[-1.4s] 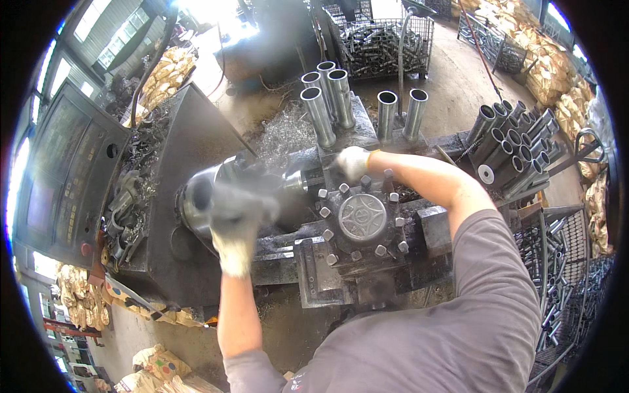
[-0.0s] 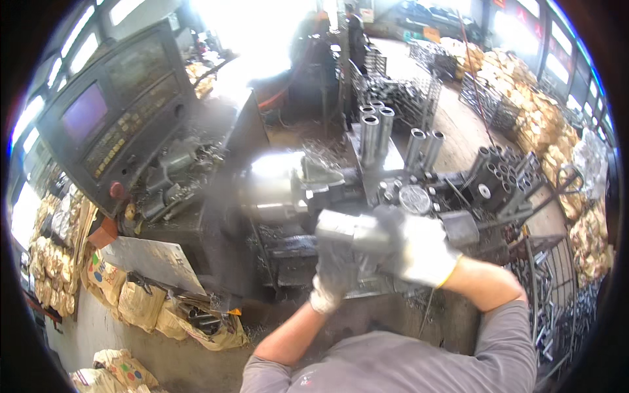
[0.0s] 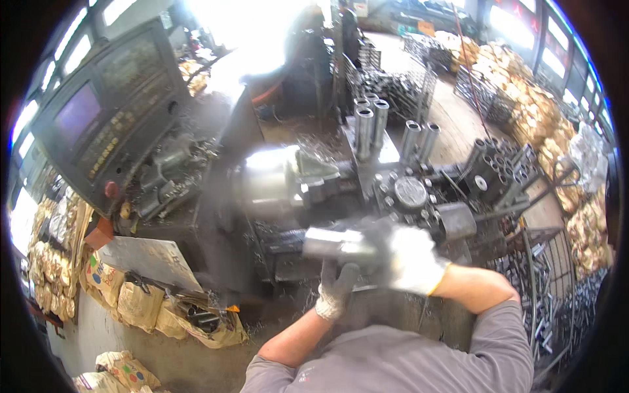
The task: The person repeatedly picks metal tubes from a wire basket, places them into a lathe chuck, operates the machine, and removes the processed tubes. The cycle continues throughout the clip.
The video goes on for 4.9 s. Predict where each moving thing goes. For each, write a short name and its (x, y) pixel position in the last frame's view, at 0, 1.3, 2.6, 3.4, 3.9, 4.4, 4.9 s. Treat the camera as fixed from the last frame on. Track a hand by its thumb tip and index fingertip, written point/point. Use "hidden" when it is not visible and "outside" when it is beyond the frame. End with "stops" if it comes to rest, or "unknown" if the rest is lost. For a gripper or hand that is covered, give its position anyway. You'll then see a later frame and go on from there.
flared steel tube: (332, 244) (425, 258) (425, 258) (425, 258) (425, 258) (425, 258) (400, 285)
flared steel tube: hidden (342, 241) (353, 178) stops
slotted metal clamping sleeve: (362, 247) (357, 279) hidden hidden hidden hidden hidden
left hand: (345, 246)/(327, 222) (329, 231)/(323, 223) (294, 285)/(292, 284) (214, 317)/(222, 320) (158, 170)/(143, 152) (290, 280)/(290, 274) (350, 384)/(341, 382)
right hand: (373, 262)/(363, 224) (377, 304)/(371, 290) (371, 189)/(363, 176) (357, 175)/(356, 153) (469, 233)/(469, 221) (448, 273)/(449, 259) (387, 293)/(389, 285)

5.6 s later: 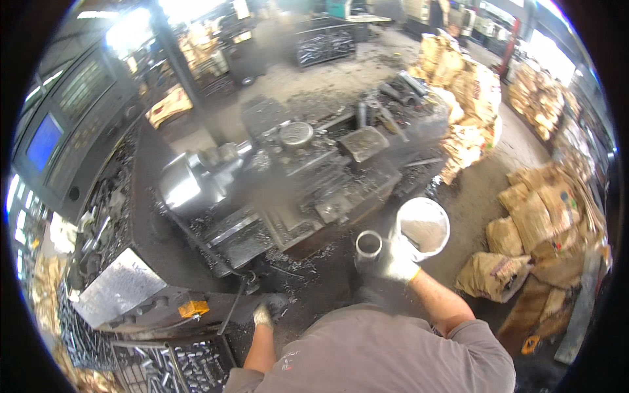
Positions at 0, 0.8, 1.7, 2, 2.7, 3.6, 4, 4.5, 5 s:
flared steel tube: (369, 251) (336, 182) (336, 182) (336, 182) (336, 182) (336, 182) (330, 190) (250, 242) (240, 111)
flared steel tube: (243, 148) (243, 148) (250, 159) (249, 161) (265, 74) (418, 227) hidden hidden hidden
slotted metal clamping sleeve: hidden hidden hidden hidden (287, 102) (277, 252) (280, 249) (281, 212) (267, 137)
left hand: (263, 299)/(269, 298) (205, 331)/(207, 322) (197, 174)/(184, 151) (192, 172)/(179, 152) (222, 160)/(199, 143) (254, 238)/(275, 230) (254, 234)/(277, 228) (230, 230)/(245, 227) (269, 169)/(267, 173)
right hand: (361, 265)/(364, 247) (295, 145)/(290, 136) (262, 164)/(259, 157) (261, 168)/(257, 163) (275, 116)/(279, 82) (429, 247)/(432, 246) (333, 209)/(338, 193) (286, 216)/(288, 211) (267, 161)/(254, 122)

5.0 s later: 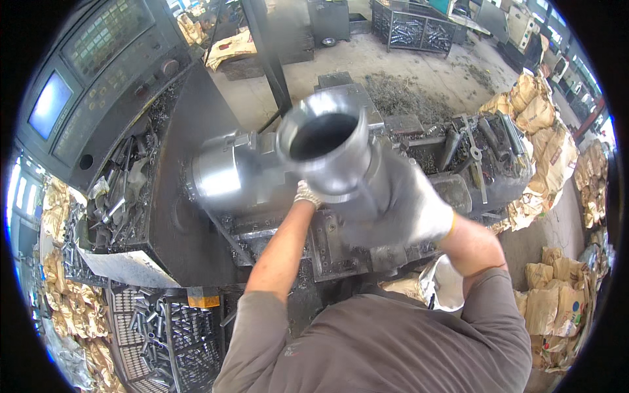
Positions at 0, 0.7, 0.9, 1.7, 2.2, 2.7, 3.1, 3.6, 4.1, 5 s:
flared steel tube: (332, 152) (309, 151) (315, 150) (305, 155) (305, 155) hidden hidden hidden hidden hidden
left hand: (330, 173)/(325, 173) (217, 315)/(228, 308) (204, 318)/(212, 313) (165, 188)/(144, 171) (216, 193)/(205, 180) outside outside outside outside (174, 381)/(171, 379)
right hand: (347, 236)/(344, 156) (321, 170)/(318, 156) (334, 165)/(335, 153) (344, 288)/(330, 273) (337, 306)/(329, 294) outside outside outside (169, 361)/(168, 356) (192, 363)/(197, 361)

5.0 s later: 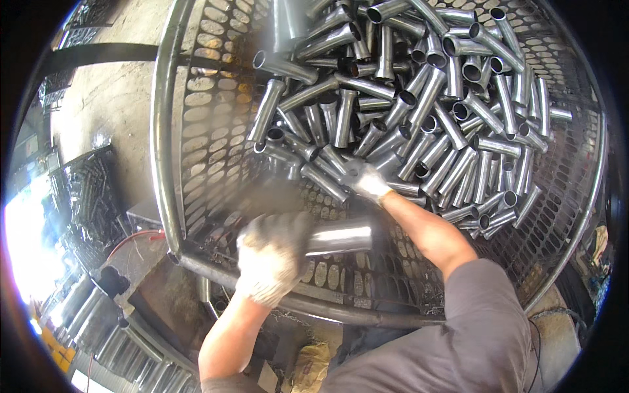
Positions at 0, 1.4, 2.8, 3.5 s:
flared steel tube: (319, 239) outside outside outside
flared steel tube: (337, 162) outside outside outside
long spiral metal shaving: outside outside (257, 389) outside
left hand: (301, 243)/(301, 226) outside (266, 391)/(264, 391) outside
right hand: (337, 179)/(341, 179) outside outside (211, 391)/(205, 384)

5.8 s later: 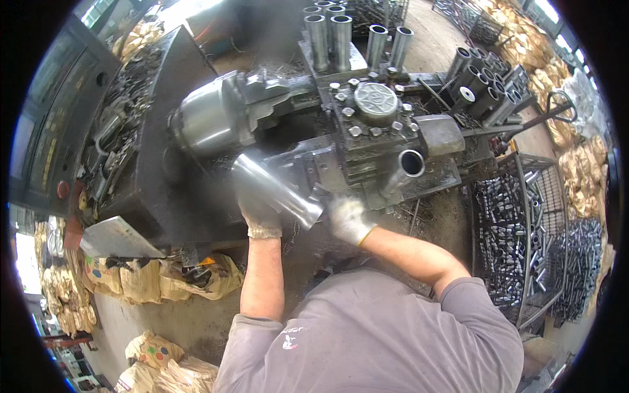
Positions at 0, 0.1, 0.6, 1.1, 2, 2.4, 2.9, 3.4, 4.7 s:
flared steel tube: (403, 172) (403, 172) (403, 172) (403, 172) (403, 172) (403, 172) (403, 172) (316, 324) outside
slotted metal clamping sleeve: (322, 199) (325, 197) (302, 167) hidden hidden hidden hidden hidden hidden
flared steel tube: (277, 192) (265, 200) (283, 144) (298, 99) (296, 92) (296, 92) (296, 92) hidden hidden
left hand: (234, 175)/(258, 163) (218, 191)/(248, 177) (262, 155)/(300, 137) (264, 210)/(265, 206) (191, 282)/(191, 285) (84, 162)/(64, 153) (309, 279)/(301, 274) (338, 354)/(329, 352) (473, 372)/(472, 367)
right hand: (331, 217)/(328, 205) (327, 204)/(326, 190) (295, 203)/(295, 165) (319, 108)/(310, 94) (318, 73)/(316, 52) (447, 123)/(442, 106) (428, 183)/(424, 152) (320, 321)/(313, 310) outside

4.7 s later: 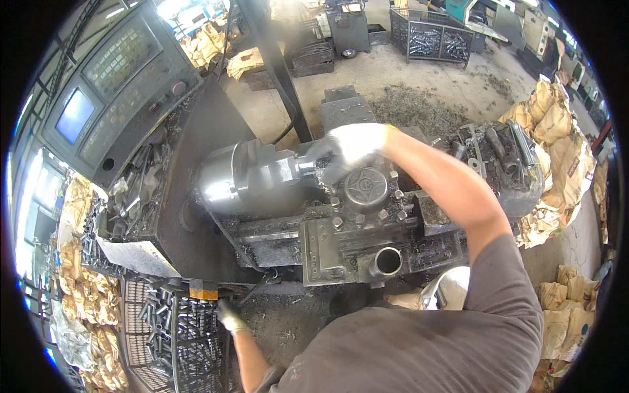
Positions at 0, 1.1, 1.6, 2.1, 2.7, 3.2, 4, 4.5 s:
flared steel tube: (308, 168) (313, 162) (370, 89) (309, 251) (442, 316) hidden hidden hidden
flared steel tube: (379, 264) (379, 264) (379, 264) (379, 264) (379, 264) (362, 281) (248, 171) (313, 160)
slotted metal clamping sleeve: hidden hidden (383, 109) (330, 279) (299, 278) (309, 300) (287, 177) hidden
left hand: (220, 298)/(223, 295) (241, 162)/(226, 140) (243, 160)/(226, 140) (311, 244)/(323, 239) (291, 255)/(311, 259) (297, 274)/(323, 279) (251, 231)/(260, 197) (227, 303)/(234, 299)
right hand: (329, 185)/(314, 167) (325, 173)/(323, 163) (374, 121)/(383, 94) (324, 267)/(323, 267) (439, 342)/(440, 342) (354, 288)/(360, 261) (288, 201)/(282, 154) (331, 179)/(326, 163)

